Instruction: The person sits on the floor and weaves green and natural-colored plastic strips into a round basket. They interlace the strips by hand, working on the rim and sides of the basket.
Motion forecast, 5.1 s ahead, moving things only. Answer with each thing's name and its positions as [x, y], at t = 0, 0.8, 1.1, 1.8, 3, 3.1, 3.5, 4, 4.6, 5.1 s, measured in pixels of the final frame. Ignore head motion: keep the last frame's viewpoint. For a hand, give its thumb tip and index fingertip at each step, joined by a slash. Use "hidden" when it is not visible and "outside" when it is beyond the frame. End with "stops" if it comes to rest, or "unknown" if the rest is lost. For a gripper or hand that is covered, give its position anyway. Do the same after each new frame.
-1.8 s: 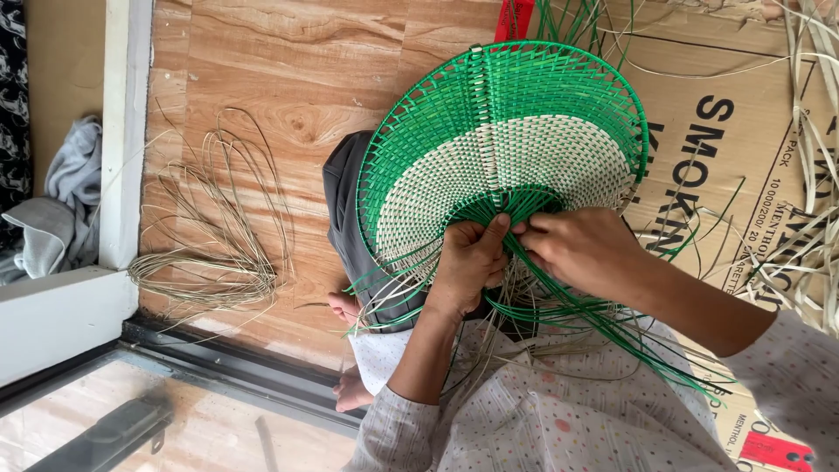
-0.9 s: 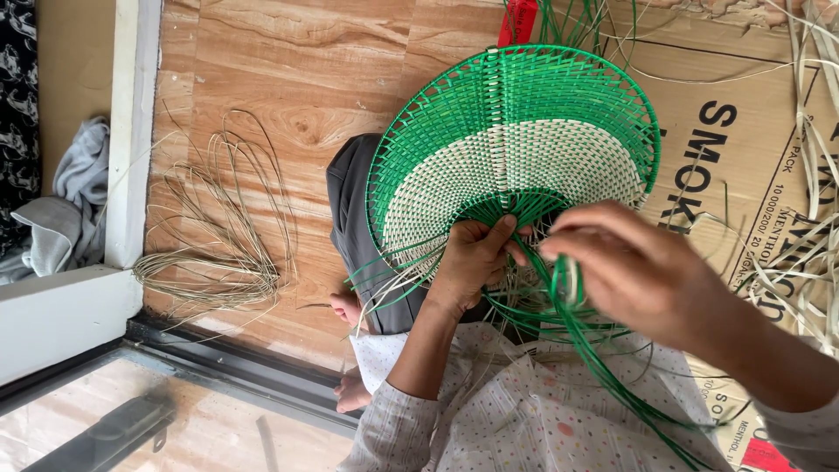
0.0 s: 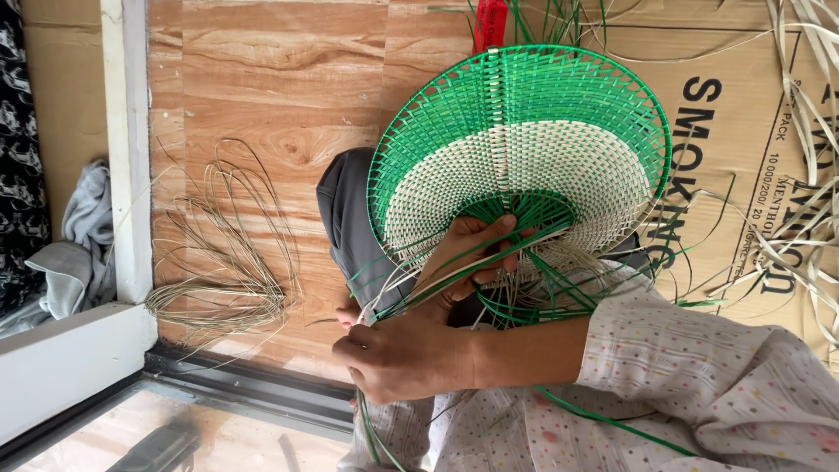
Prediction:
green and cream round woven basket: [509, 153] [511, 155] [515, 156] [519, 158] [514, 120] [473, 113] [441, 98] [400, 103] [397, 135] [414, 135]
left hand: [514, 216]/[534, 238] [517, 224]/[500, 258] [524, 223]/[519, 264] [522, 229]/[503, 269] [516, 189]/[480, 221] [486, 173]/[466, 212] [458, 156]/[452, 199] [428, 162]/[432, 209] [436, 194]/[436, 244] [455, 191]/[462, 238]
right hand: [370, 350]/[387, 365] [509, 262]/[500, 243] [546, 246]/[548, 227] [497, 262]/[490, 254] [626, 213]/[612, 194] [642, 146]/[628, 129] [572, 225]/[560, 201] [688, 147]/[684, 128] [493, 157]/[465, 158] [472, 227]/[452, 234]

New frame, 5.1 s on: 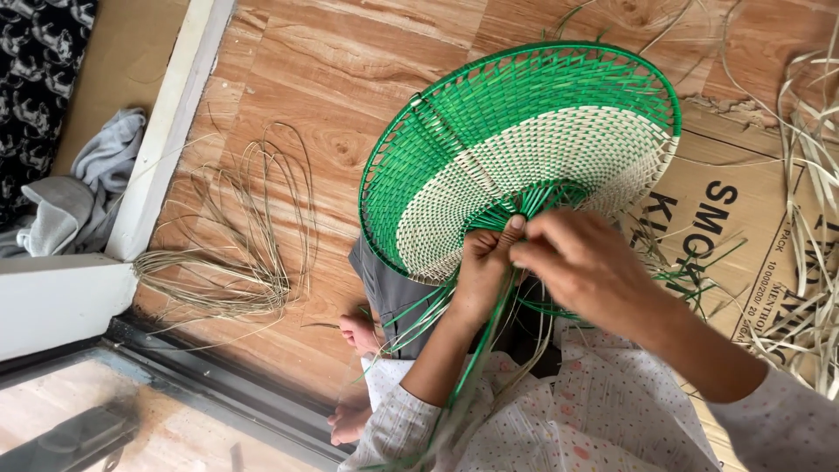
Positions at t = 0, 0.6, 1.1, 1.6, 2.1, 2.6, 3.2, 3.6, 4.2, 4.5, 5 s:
green and cream round woven basket: [502, 157] [533, 145] [535, 134] [533, 134] [530, 137] [520, 128] [509, 130] [519, 72] [505, 82] [511, 76] [510, 84]
left hand: [521, 218]/[517, 262] [534, 209]/[525, 250] [535, 192]/[518, 227] [533, 196]/[524, 231] [527, 203]/[530, 246] [528, 196]/[518, 238] [519, 195]/[516, 246] [522, 153]/[513, 201] [507, 157]/[513, 174] [515, 155]/[520, 170] [528, 164]/[523, 177]
right hand: [537, 251]/[518, 253] [501, 305]/[487, 302] [598, 215]/[600, 204] [572, 202]/[571, 205] [554, 222]/[542, 220] [557, 232]/[551, 217] [540, 222]/[533, 221] [531, 168]/[524, 186] [538, 162]/[534, 186] [533, 166]/[528, 180] [512, 144]/[542, 170]

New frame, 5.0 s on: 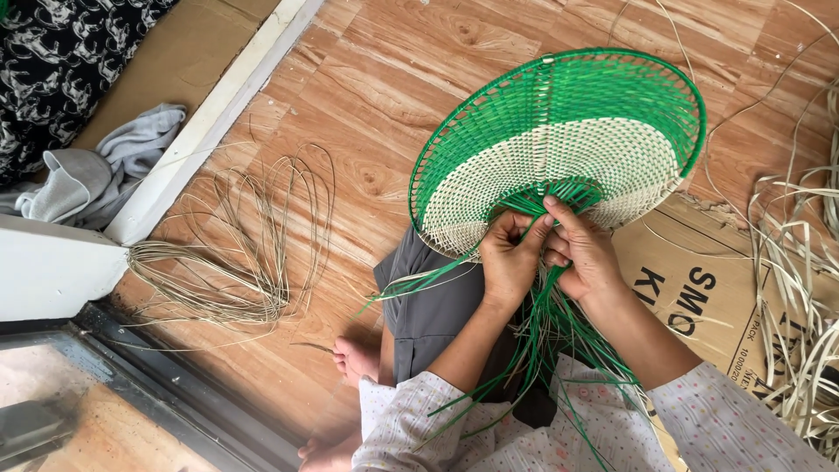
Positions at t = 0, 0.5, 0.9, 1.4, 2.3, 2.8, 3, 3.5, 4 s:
green and cream round woven basket: [548, 147] [554, 157] [543, 163] [537, 155] [534, 157] [533, 154] [537, 158] [538, 138] [535, 148]
left hand: [553, 217]/[546, 227] [564, 228]/[552, 241] [529, 221]/[525, 244] [526, 216]/[528, 235] [504, 223]/[511, 240] [501, 218]/[511, 223] [503, 223]/[510, 224] [514, 262]/[492, 262] [497, 244]/[477, 254]
right hand: [542, 196]/[565, 223] [550, 201]/[574, 227] [539, 223]/[532, 235] [536, 228]/[529, 240] [526, 218]/[551, 253] [535, 213]/[531, 242] [536, 216]/[524, 238] [521, 197]/[540, 234] [514, 207]/[527, 243]

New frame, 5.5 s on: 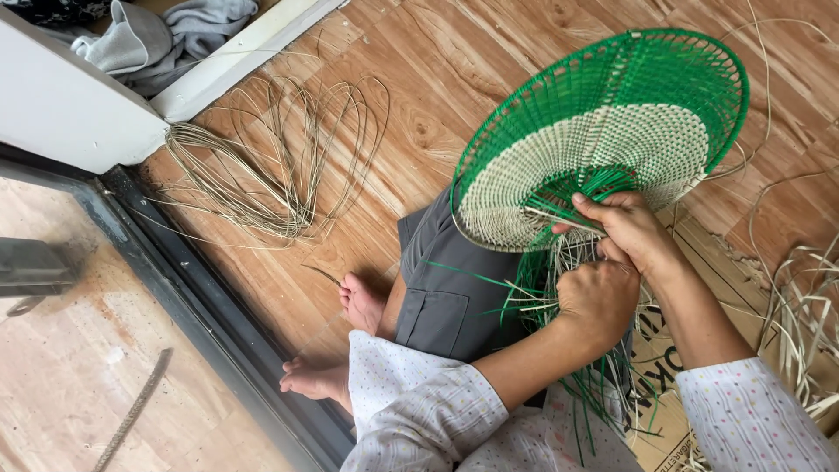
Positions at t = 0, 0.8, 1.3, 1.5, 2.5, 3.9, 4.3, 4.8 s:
green and cream round woven basket: [599, 135] [606, 142] [657, 117] [638, 138] [618, 145] [584, 128] [673, 122] [587, 170]
left hand: [608, 275]/[611, 282] [515, 462]/[593, 439] [584, 225]/[584, 220] [583, 259]/[586, 252] [574, 203]/[557, 236] [549, 233]/[554, 252] [599, 240]/[601, 230] [524, 260]/[529, 268]
right hand: [568, 194]/[570, 223] [586, 194]/[605, 212] [616, 170]/[617, 203] [603, 181]/[603, 213] [586, 197]/[588, 226] [571, 175]/[584, 200] [626, 204]/[647, 244] [574, 222]/[593, 257]

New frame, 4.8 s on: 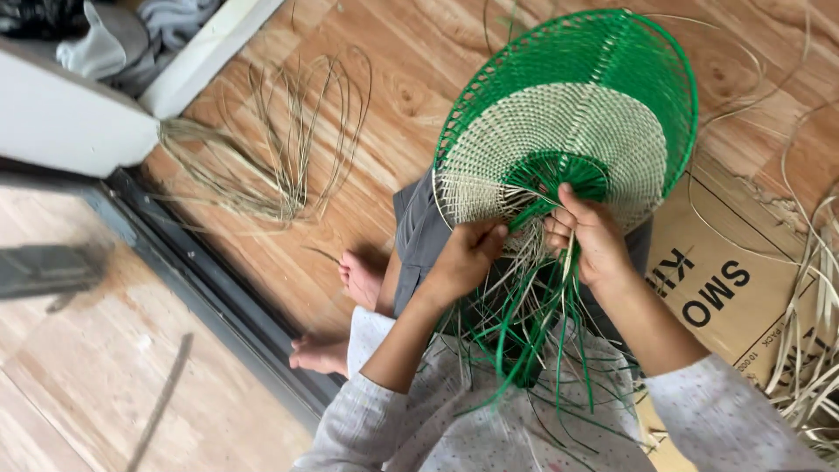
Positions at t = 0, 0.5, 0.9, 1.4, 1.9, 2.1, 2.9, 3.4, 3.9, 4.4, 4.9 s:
green and cream round woven basket: [570, 121] [570, 110] [558, 88] [546, 110] [575, 124] [568, 120] [570, 126] [558, 120] [551, 128] stops
left hand: [508, 226]/[515, 234] [490, 200]/[502, 219] [541, 232]/[543, 248] [536, 200]/[548, 225] [550, 208]/[535, 241] [545, 207]/[546, 230] [554, 212]/[557, 239] [555, 212]/[561, 230] [555, 211]/[563, 227] [547, 219]/[546, 246] [536, 221]/[525, 250]
right hand: [559, 181]/[582, 217] [546, 181]/[565, 218] [561, 155]/[576, 194] [546, 184]/[542, 206] [588, 189]/[586, 238] [582, 189]/[592, 229] [567, 207]/[581, 245] [572, 196]/[563, 226] [568, 197]/[571, 226] [569, 202]/[571, 230] [579, 206]/[580, 242]

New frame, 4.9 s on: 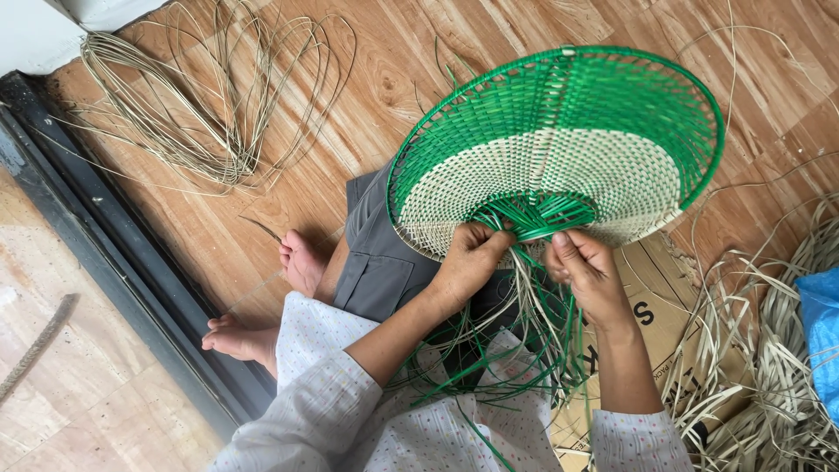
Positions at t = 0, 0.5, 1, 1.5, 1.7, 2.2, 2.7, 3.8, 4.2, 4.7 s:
left hand: [508, 236]/[495, 263] [510, 243]/[514, 262] [513, 238]/[508, 262] [533, 235]/[513, 262] [535, 238]/[514, 263] [539, 235]/[519, 267] [532, 236]/[519, 268] [490, 240]/[497, 252] [493, 250]/[500, 268] [492, 246]/[490, 254]
right hand: [553, 230]/[549, 264] [552, 235]/[545, 269] [551, 233]/[545, 255] [549, 219]/[566, 257] [547, 225]/[555, 255] [537, 219]/[530, 246] [549, 211]/[552, 253] [528, 241]/[526, 240] [525, 236]/[520, 224] [511, 239]/[513, 215]

